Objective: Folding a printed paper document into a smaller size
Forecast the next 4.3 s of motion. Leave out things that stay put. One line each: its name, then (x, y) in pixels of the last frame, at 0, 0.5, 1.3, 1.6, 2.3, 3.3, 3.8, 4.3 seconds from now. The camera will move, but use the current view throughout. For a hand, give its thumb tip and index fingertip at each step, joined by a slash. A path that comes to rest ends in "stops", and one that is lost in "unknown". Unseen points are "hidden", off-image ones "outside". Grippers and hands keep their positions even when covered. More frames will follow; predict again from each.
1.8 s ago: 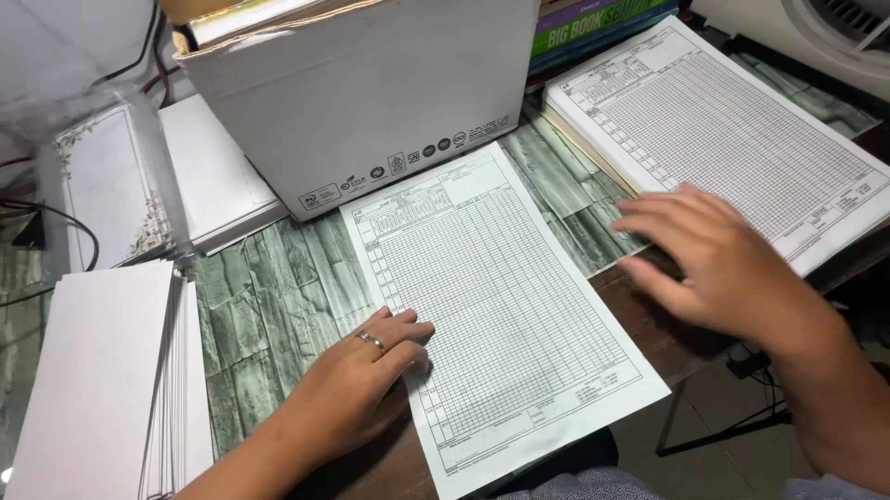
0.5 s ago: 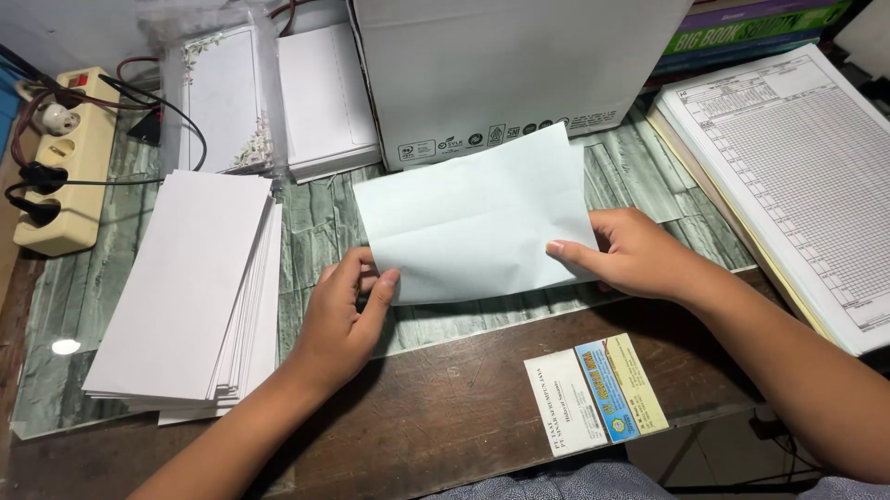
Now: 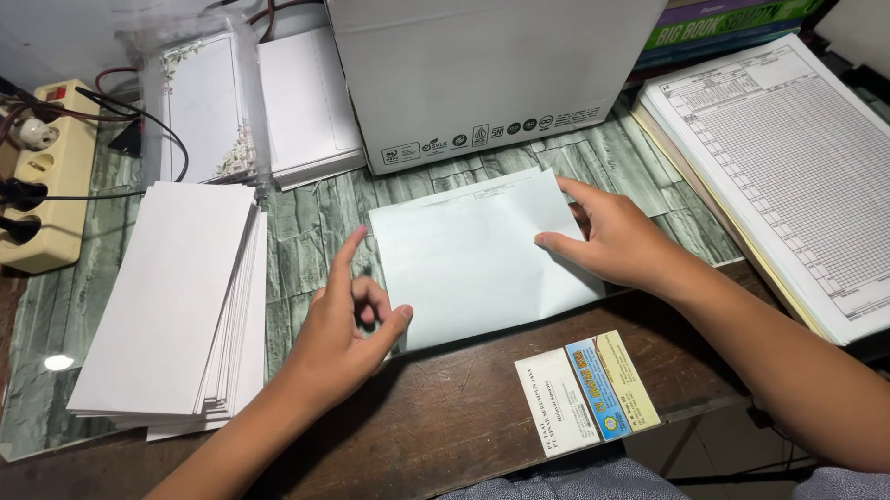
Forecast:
pale blue printed form sheet: (480, 260) (490, 301) (528, 315) (529, 303) (546, 247) (547, 273) (545, 274) (551, 251)
left hand: (406, 318)/(360, 234) (468, 269)/(452, 203) (539, 244)/(532, 200) (541, 238)/(539, 192) (561, 190)/(561, 180) (562, 189)/(561, 189) (562, 194)/(562, 190) (554, 185)/(557, 181)
right hand: (546, 241)/(538, 187) (544, 260)/(529, 223) (556, 235)/(553, 212) (566, 236)/(558, 195) (601, 154)/(627, 90) (595, 161)/(586, 158) (593, 158)/(584, 156) (610, 138)/(601, 135)

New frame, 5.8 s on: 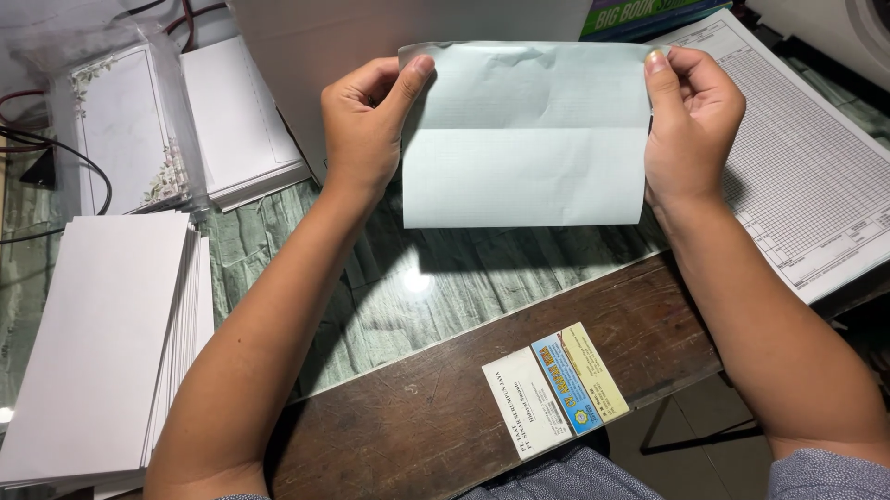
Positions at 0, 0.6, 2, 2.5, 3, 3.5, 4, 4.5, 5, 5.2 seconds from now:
pale blue printed form sheet: (526, 135) (528, 134) (481, 228) (468, 257) (466, 255) (454, 257) (457, 260) stops
left hand: (425, 63)/(431, 75) (429, 66)/(430, 77) (376, 191)/(370, 193) (361, 234)/(354, 238) (427, 278)/(407, 247) (436, 285)/(406, 248) (436, 287)/(399, 254) (500, 436)/(476, 328) (449, 458)/(424, 353) (449, 461)/(423, 353)
right hand: (652, 57)/(649, 66) (653, 55)/(654, 63) (550, 143)/(548, 143) (519, 173)/(510, 169) (520, 187)/(510, 165) (485, 347)/(452, 297) (506, 384)/(473, 321) (504, 385)/(478, 317) (508, 387)/(478, 317) (538, 372)/(517, 298)

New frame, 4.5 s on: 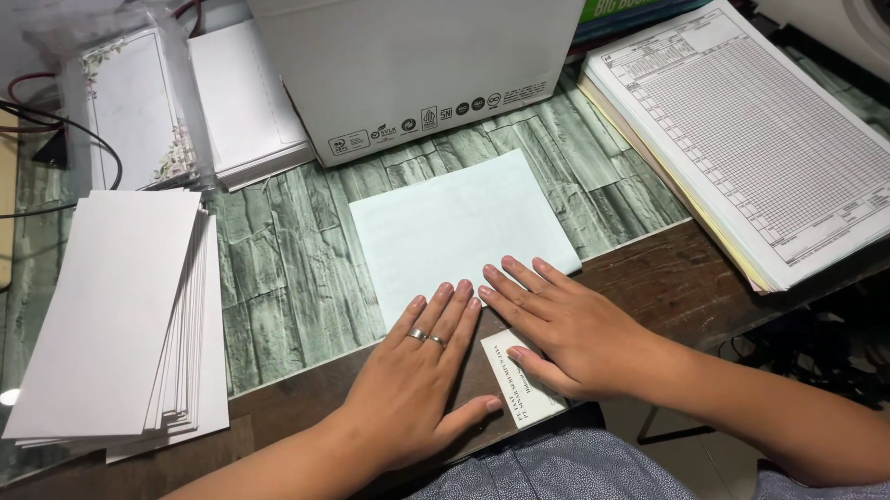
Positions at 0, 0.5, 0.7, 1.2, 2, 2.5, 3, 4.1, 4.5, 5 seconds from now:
pale blue printed form sheet: (462, 239) (460, 236) (458, 239) (453, 239) (453, 243) (454, 238) (435, 234) (428, 224) stops
left hand: (502, 404)/(479, 299) (452, 424)/(428, 322) (452, 427)/(427, 322) (447, 407)/(427, 318) (434, 317)/(425, 294) (431, 311)/(423, 285) (434, 310)/(428, 251) (411, 289)/(416, 260) (411, 283)/(419, 247) (428, 302)/(417, 307)
right hand: (506, 355)/(481, 289) (509, 357)/(481, 289) (539, 344)/(519, 272) (557, 310)/(540, 269) (467, 196)/(475, 167) (504, 213)/(476, 206) (497, 269)/(451, 269) (473, 276)/(443, 253) (486, 249)/(446, 230) (487, 248)/(465, 250)

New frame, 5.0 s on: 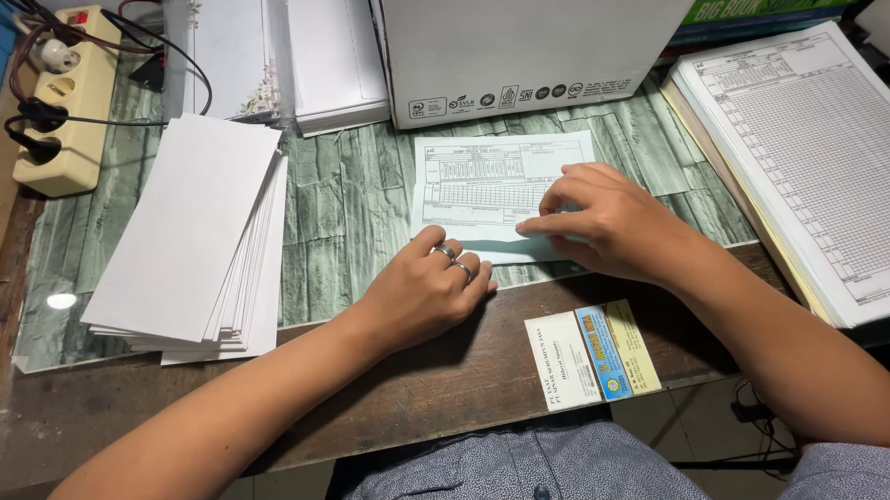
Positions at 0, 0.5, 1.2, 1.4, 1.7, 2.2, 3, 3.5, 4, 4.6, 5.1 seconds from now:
left hand: (490, 270)/(477, 274) (493, 266)/(477, 272) (472, 253)/(472, 261) (472, 253)/(472, 262) (479, 251)/(479, 257) (475, 262)/(489, 257) (506, 300)/(502, 260) (508, 301)/(500, 262) (521, 323)/(505, 258) (515, 317)/(503, 262) (525, 288)/(501, 266)
right hand: (552, 231)/(531, 229) (550, 263)/(534, 259) (551, 265)/(533, 261) (552, 265)/(536, 260) (553, 265)/(535, 259) (557, 266)/(537, 258) (589, 273)/(561, 260) (646, 267)/(608, 241) (629, 268)/(604, 247) (510, 277)/(498, 206) (534, 255)/(536, 194)

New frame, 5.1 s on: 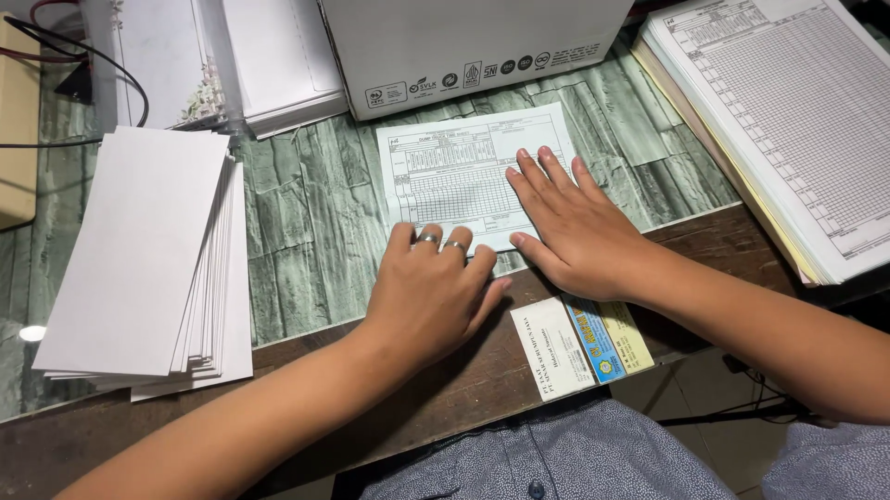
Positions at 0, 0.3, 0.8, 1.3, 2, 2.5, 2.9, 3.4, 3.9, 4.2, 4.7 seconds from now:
pale blue printed form sheet: (481, 183) (480, 179) (478, 185) (480, 185) (503, 202) (465, 217) (452, 226) (420, 208) (428, 199) (442, 186) (436, 172)
left hand: (504, 279)/(478, 258) (543, 244)/(523, 173) (454, 250)/(429, 180) (456, 259)/(428, 181) (440, 197)/(416, 219) (489, 332)/(518, 218) (464, 298)/(486, 231) (453, 263)/(459, 202) (476, 248)/(458, 197) (438, 330)/(411, 205) (342, 237)/(365, 202)
right hand: (512, 242)/(508, 176) (511, 240)/(508, 174) (519, 239)/(520, 171) (563, 236)/(561, 168) (583, 219)/(554, 191) (527, 164)/(506, 147) (524, 180)/(513, 141) (544, 236)/(485, 207) (536, 213)/(487, 183) (540, 202)/(496, 174) (517, 168)/(496, 159)

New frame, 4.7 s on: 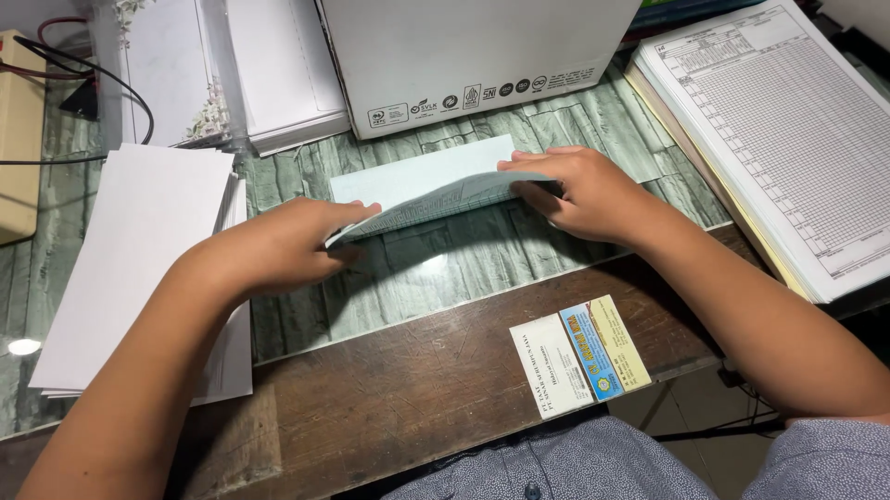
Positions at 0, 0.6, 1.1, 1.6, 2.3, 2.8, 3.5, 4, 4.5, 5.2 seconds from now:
pale blue printed form sheet: (438, 192) (427, 170) (428, 181) (425, 191) (433, 193) (438, 191) (438, 191) (436, 194) (439, 196) (459, 193)
left hand: (346, 255)/(368, 220) (351, 208)/(344, 140) (386, 220)/(356, 107) (429, 240)/(449, 210) (431, 240)/(451, 219) (433, 243)/(454, 219) (434, 236)/(451, 220) (425, 239)/(453, 217) (439, 234)/(448, 227) (469, 236)/(431, 135)
right hand: (517, 188)/(496, 179) (517, 177)/(513, 133) (517, 195)/(512, 179) (520, 208)/(515, 197) (526, 221)/(527, 217) (522, 177)/(530, 159) (517, 153)/(517, 150) (513, 181)/(516, 117) (528, 191)/(533, 169) (534, 179)/(532, 168)

